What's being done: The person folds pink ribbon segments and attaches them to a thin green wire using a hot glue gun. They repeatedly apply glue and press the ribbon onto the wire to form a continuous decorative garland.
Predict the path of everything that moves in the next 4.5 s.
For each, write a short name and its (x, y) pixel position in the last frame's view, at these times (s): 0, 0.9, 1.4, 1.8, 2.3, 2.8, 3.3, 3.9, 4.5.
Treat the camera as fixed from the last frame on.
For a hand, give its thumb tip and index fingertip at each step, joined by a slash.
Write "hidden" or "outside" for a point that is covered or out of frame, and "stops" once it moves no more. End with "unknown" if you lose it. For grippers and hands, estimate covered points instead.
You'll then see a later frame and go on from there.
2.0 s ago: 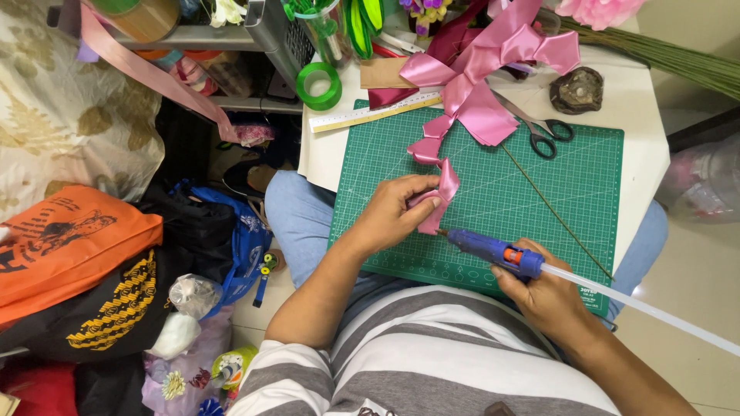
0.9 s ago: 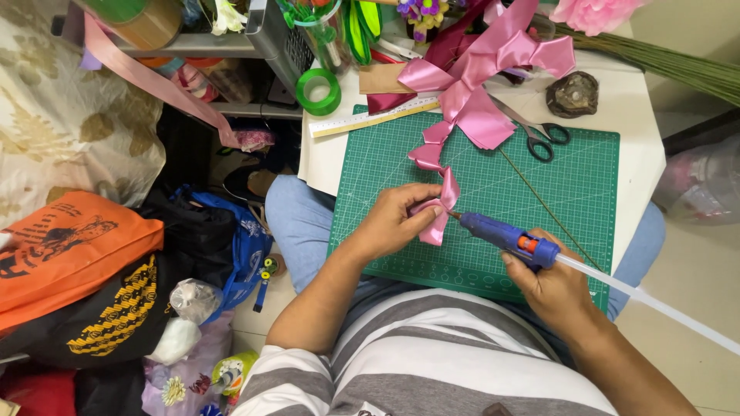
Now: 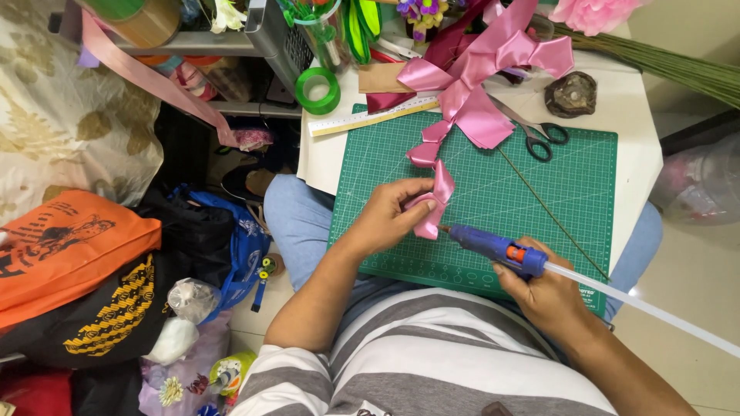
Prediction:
blue hot glue gun: (502, 251) (612, 108) (609, 120) stops
folded pink satin ribbon strip: (445, 127) (446, 110) (444, 113) (441, 120) (441, 126) (449, 139) stops
thin green wire: (553, 217) (553, 217) (553, 217) (550, 219) (568, 275) (533, 271) (532, 270) stops
left hand: (435, 203)/(443, 185) (401, 185)/(405, 181) (396, 188)/(401, 180) (407, 194)/(409, 182) (418, 203)/(422, 188) (425, 217)/(431, 202) stops
right hand: (494, 268)/(508, 265) (597, 117)/(602, 116) (611, 150)/(642, 142) (512, 178)/(521, 177) (528, 247)/(522, 233) (481, 258)/(470, 255) (476, 256)/(464, 255) (473, 254)/(462, 253) (469, 251)/(457, 252)

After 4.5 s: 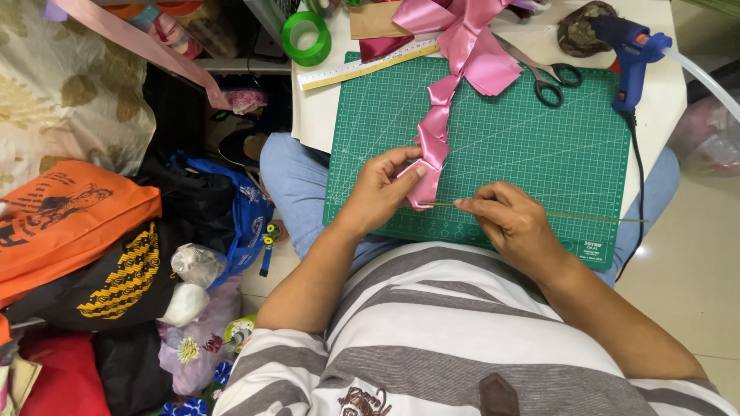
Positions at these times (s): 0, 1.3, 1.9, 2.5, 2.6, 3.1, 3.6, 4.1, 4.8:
thin green wire: (534, 213) (502, 215) (505, 221) (506, 208) (505, 206) (508, 196) (509, 193) (509, 191) (509, 212)
left hand: (423, 166)/(428, 151) (397, 194)/(363, 146) (394, 187)/(352, 148) (395, 184)/(364, 161) (393, 183)/(365, 162) (398, 184)/(385, 172) (401, 194)/(390, 170) (400, 198)/(378, 171) (400, 198)/(375, 167)
right hand: (471, 204)/(458, 205) (440, 197)/(426, 193) (434, 195)/(419, 192) (404, 189)/(399, 190) (400, 188)/(399, 188) (402, 186)/(408, 188) (405, 191)/(408, 192) (406, 198)/(408, 196) (412, 198)/(414, 197)

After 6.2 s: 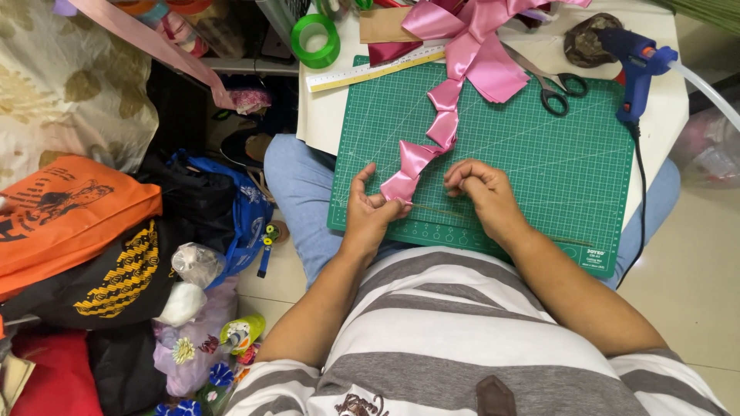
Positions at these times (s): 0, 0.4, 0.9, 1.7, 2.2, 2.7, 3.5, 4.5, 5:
left hand: (404, 203)/(374, 168) (403, 201)/(375, 167) (402, 201)/(374, 167) (403, 198)/(377, 168) (406, 203)/(403, 180) (407, 197)/(410, 194) (415, 204)/(412, 190) (408, 184)/(412, 192) (412, 188)/(418, 196)
right hand: (458, 182)/(447, 183) (459, 174)/(453, 178) (468, 174)/(469, 172) (420, 205)/(418, 204) (420, 208)/(419, 206) (428, 212)/(422, 210) (433, 207)/(422, 204) (431, 207)/(427, 208) (432, 208)/(429, 210)

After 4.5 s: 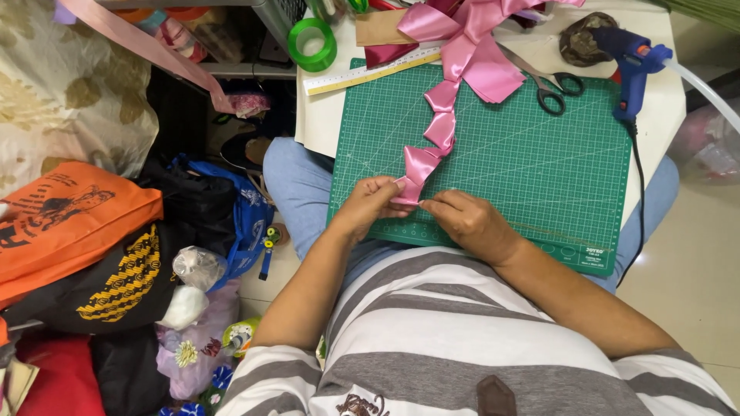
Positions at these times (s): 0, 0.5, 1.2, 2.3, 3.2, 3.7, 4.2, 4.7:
left hand: (406, 184)/(410, 192) (410, 188)/(415, 196) (416, 217)/(417, 204) (415, 210)/(417, 200) (419, 210)/(417, 202) (417, 200)/(413, 198) (412, 197)/(410, 198) (408, 194)/(408, 198)

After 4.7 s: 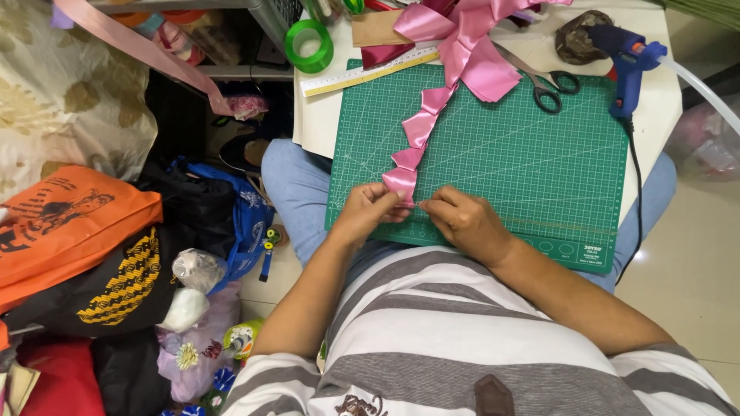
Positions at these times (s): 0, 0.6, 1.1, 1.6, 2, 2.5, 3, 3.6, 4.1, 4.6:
folded pink satin ribbon strip: (439, 98) (441, 101) (442, 101) (442, 102) (442, 103) (442, 103) (443, 99) (447, 91) stops
thin green wire: (509, 221) (509, 221) (508, 222) (510, 222) (510, 223) (506, 224) (506, 229) (496, 224) (474, 234) (468, 227)
left hand: (407, 194)/(406, 197) (406, 198)/(407, 201) (408, 199)/(407, 200) (407, 206)/(406, 202) (407, 207)/(406, 202) (405, 206)/(407, 200) (404, 200)/(402, 193) (401, 188)/(392, 182) (394, 178)/(387, 170) (392, 174)/(390, 167)
right hand: (427, 206)/(426, 210) (423, 208)/(425, 214) (428, 210)/(421, 208) (427, 211)/(420, 213) (428, 210)/(418, 212) (426, 211)/(411, 208) (424, 208)/(411, 198) (414, 200)/(405, 183) (498, 165)/(508, 142) (609, 68)/(616, 72)

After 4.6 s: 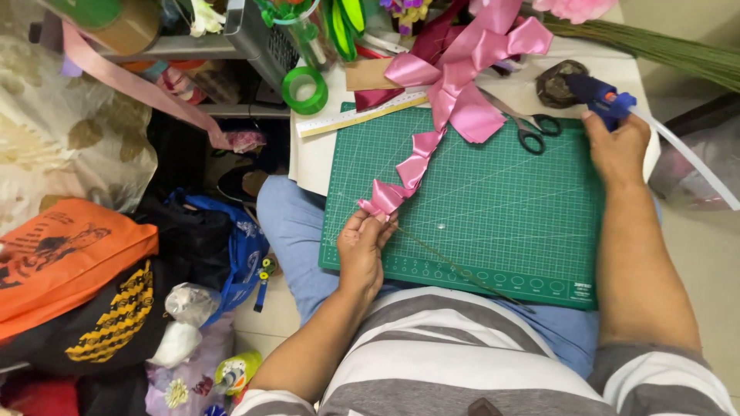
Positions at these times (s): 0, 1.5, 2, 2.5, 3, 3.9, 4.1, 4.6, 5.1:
blue hot glue gun: (604, 101) (445, 242) (450, 235) (451, 225) (458, 213) (596, 103) stops
thin green wire: (458, 267) (443, 262) (443, 265) (443, 268) (445, 267) (456, 270) (453, 269) (455, 262) (473, 261)
left hand: (383, 214)/(381, 207) (383, 229)/(377, 219) (382, 229)/(376, 220) (383, 230)/(375, 220) (383, 230)/(376, 218) (378, 225)/(376, 220) (379, 223)/(377, 220) (385, 222)/(377, 212) (385, 228)/(396, 223)
right hand: (588, 112)/(595, 116) (443, 256)/(451, 253) (448, 249)/(457, 252) (448, 240)/(459, 238) (453, 228)/(469, 214) (574, 129)/(597, 113) (553, 182)/(563, 182) (424, 247)/(418, 240) (436, 257)/(430, 253)

